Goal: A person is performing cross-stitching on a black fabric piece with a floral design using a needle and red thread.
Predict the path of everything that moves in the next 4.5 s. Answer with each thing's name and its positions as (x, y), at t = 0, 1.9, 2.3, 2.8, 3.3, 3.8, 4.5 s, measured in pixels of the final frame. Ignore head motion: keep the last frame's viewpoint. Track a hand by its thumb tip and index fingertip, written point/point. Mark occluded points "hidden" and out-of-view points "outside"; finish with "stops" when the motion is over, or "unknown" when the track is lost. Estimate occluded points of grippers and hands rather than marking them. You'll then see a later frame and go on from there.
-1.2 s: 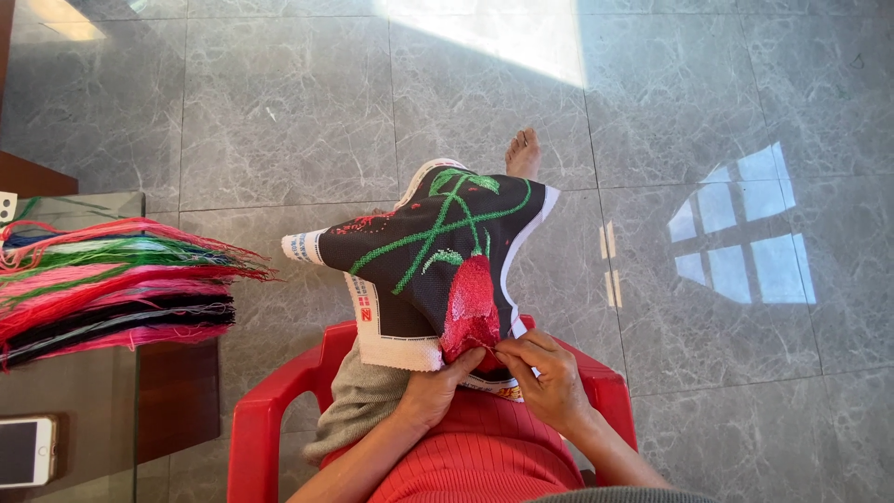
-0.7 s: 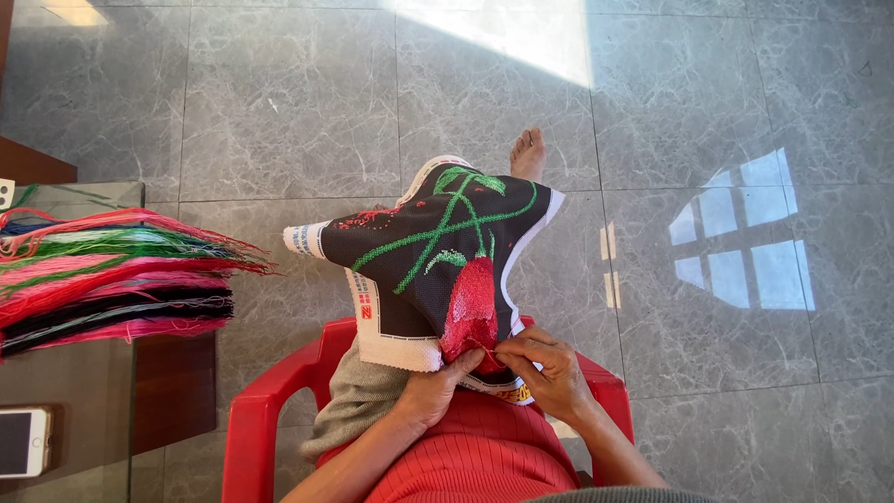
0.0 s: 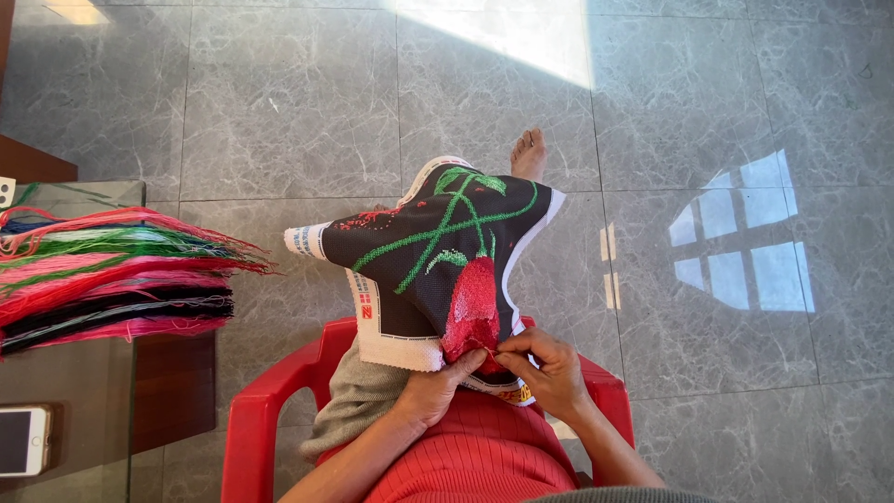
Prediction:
right hand: (499, 356)/(497, 350) outside (507, 363)/(503, 345) stops

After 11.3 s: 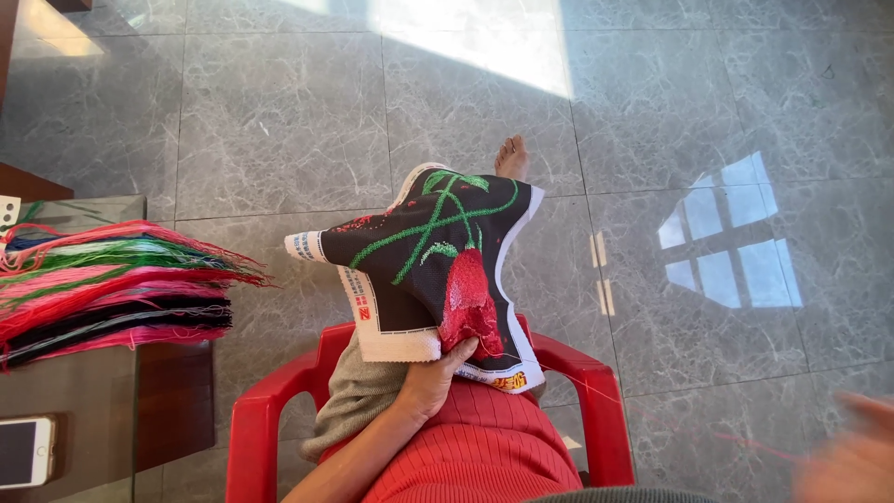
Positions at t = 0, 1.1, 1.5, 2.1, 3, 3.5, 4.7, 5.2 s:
left hand: (476, 342)/(471, 318) (477, 345)/(471, 319) (477, 345)/(472, 327) (475, 344)/(473, 321) (479, 349)/(474, 338) (476, 346)/(465, 328) (466, 329)/(449, 311) (461, 334)/(454, 314)
right hand: (854, 408)/(872, 429) (497, 354)/(494, 337) (496, 351)/(493, 336) (497, 347)/(490, 341) (480, 343)/(478, 334) (478, 346)/(479, 343) unknown

